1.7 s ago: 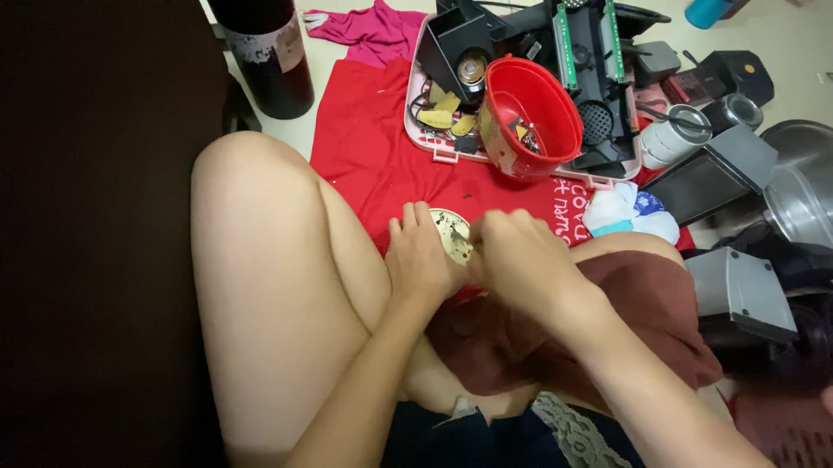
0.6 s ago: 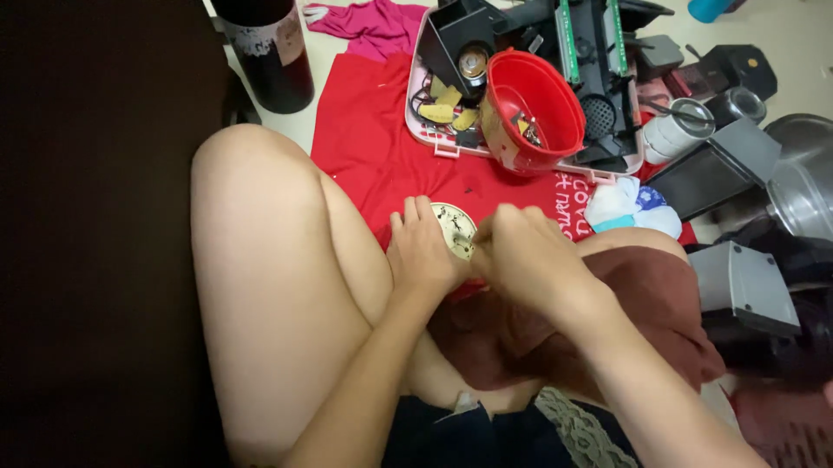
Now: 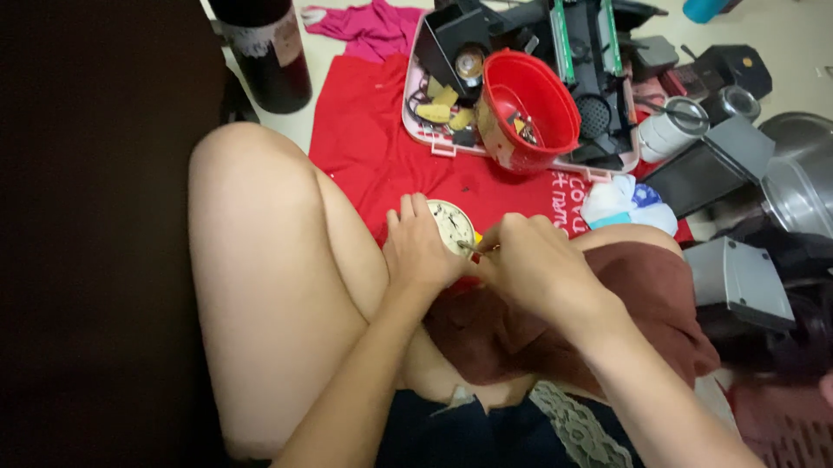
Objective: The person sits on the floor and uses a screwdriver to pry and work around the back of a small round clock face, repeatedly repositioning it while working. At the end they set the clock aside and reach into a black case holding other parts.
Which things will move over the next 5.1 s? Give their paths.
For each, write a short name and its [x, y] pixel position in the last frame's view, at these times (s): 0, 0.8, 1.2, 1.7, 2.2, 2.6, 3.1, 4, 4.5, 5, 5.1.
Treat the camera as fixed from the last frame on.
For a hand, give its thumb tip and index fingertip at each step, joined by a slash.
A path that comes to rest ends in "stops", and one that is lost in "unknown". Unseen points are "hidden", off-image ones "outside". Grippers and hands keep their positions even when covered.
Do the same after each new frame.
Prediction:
flat screwdriver with olive handle: [491, 254] [485, 233] [484, 232] [483, 229] [481, 236] [479, 224] [497, 224] [568, 271] [542, 242] [565, 234] [561, 251]
left hand: [471, 266]/[426, 209] [475, 278]/[430, 214] [477, 272]/[429, 211] [477, 275]/[429, 213] [473, 275]/[426, 212] [473, 275]/[427, 215] [475, 276]/[425, 211] [455, 272]/[444, 233] [477, 254]/[404, 206] [438, 283]/[430, 202] [423, 289]/[446, 210]
right hand: [489, 261]/[482, 267] [479, 241]/[476, 242] [478, 241]/[479, 238] [474, 240]/[476, 239] [483, 247]/[485, 250] [470, 233]/[477, 235] [486, 235]/[479, 225] [561, 274]/[557, 252] [531, 262]/[542, 231] [563, 238]/[570, 230] [553, 246]/[563, 235]

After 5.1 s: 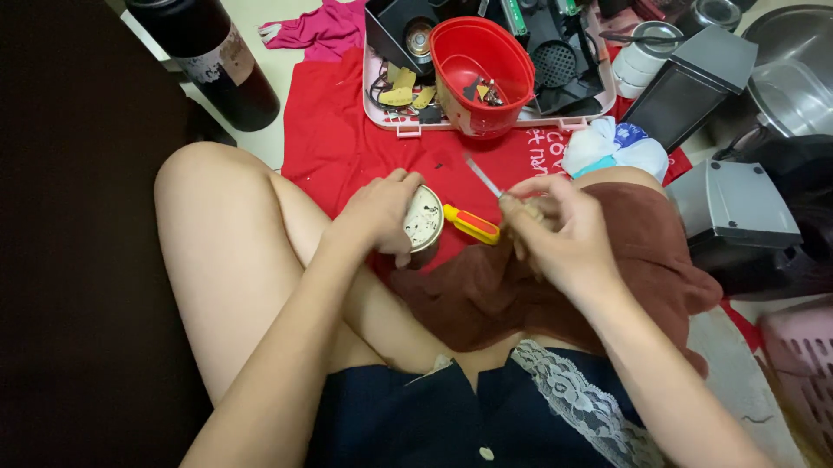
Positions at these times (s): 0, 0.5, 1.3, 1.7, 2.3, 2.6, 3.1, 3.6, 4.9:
flat screwdriver with olive handle: [513, 207] [478, 233] [452, 241] [449, 218] [449, 223] [451, 228] [452, 227] [450, 229] [457, 245]
left hand: [402, 270]/[415, 191] [452, 236]/[384, 196] [447, 237]/[386, 203] stops
right hand: [502, 204]/[513, 191] [471, 245]/[470, 236] [448, 251]/[451, 250] [443, 227]/[443, 226] [446, 227]/[440, 226] [442, 237]/[440, 233] [440, 233]/[440, 231] [438, 236]/[440, 232] [450, 257]/[450, 248]

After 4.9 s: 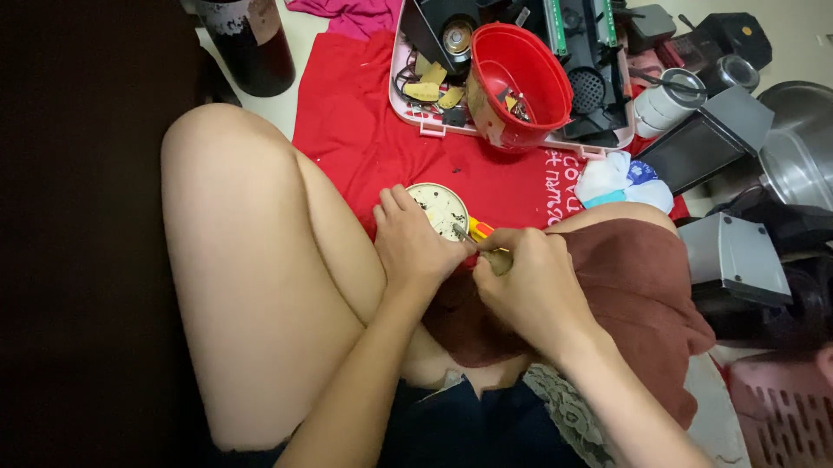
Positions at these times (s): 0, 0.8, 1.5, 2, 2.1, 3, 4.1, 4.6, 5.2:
flat screwdriver with olive handle: [488, 254] [484, 250] [485, 247] [494, 242] [494, 249] [490, 229] [494, 233] stops
right hand: [481, 265]/[477, 255] [474, 256]/[471, 249] [475, 254]/[472, 247] [486, 246]/[482, 240] [489, 255]/[485, 253] [486, 233]/[485, 231] [488, 239]/[485, 235] [491, 248]/[480, 244] [487, 248]/[481, 243]

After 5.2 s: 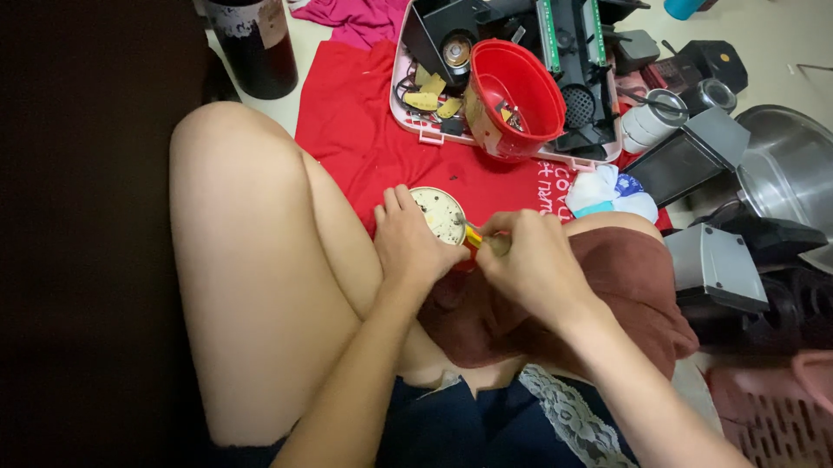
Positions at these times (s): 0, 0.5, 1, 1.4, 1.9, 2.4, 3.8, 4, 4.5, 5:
flat screwdriver with olive handle: [489, 241] [462, 242] [463, 245] [462, 238] [462, 227] [461, 236] [461, 229] [462, 229] [453, 235] [452, 227]
left hand: [462, 251]/[410, 197] [453, 273]/[413, 206] [452, 270]/[411, 205] [455, 273]/[410, 202] [458, 276]/[413, 204] [455, 273]/[412, 203] [456, 271]/[410, 202] [455, 271]/[412, 203] [432, 254]/[409, 207] [428, 240]/[411, 206]
right hand: [483, 248]/[478, 244] [458, 251]/[455, 250] [453, 258]/[450, 248] [456, 250]/[455, 244] [459, 234]/[458, 232] [457, 243]/[454, 237] [451, 241]/[452, 232] [455, 234]/[455, 230] [444, 245]/[443, 238] [444, 235]/[444, 226]

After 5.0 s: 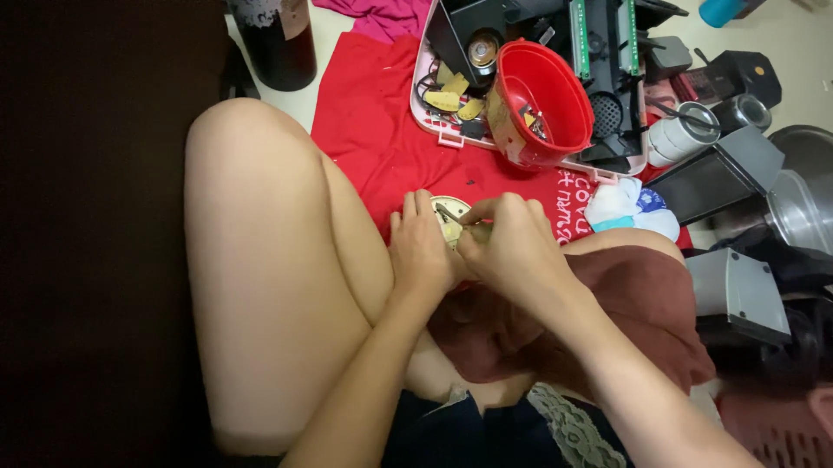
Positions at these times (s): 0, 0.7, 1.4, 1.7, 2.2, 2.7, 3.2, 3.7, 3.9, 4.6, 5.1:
left hand: [443, 239]/[428, 203] [468, 264]/[431, 204] [474, 273]/[431, 204] [475, 272]/[433, 205] [457, 259]/[431, 206] [438, 243]/[429, 200] [443, 235]/[432, 200] [458, 226]/[429, 198] [481, 250]/[434, 196] [452, 233]/[435, 193] [459, 242]/[436, 198]

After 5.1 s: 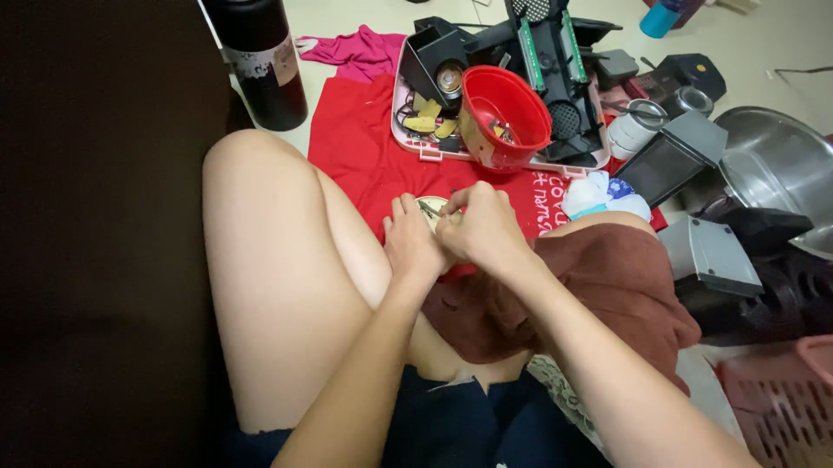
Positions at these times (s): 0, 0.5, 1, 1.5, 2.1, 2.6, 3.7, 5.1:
flat screwdriver with olive handle: [452, 221] [444, 229] [441, 233] [436, 229] [447, 234] [435, 234] [434, 235] [436, 222]
left hand: [438, 244]/[414, 207] [440, 219]/[397, 211] [404, 222]/[404, 215] [413, 223]/[405, 211] [448, 240]/[400, 209] [441, 232]/[401, 210] [438, 239]/[397, 213] [447, 245]/[404, 213]
right hand: [446, 226]/[439, 222] [439, 238]/[435, 233] [437, 240]/[435, 233] [430, 235]/[428, 229] [438, 243]/[435, 237] [430, 238]/[428, 235] [431, 241]/[427, 236] [434, 230]/[428, 225]

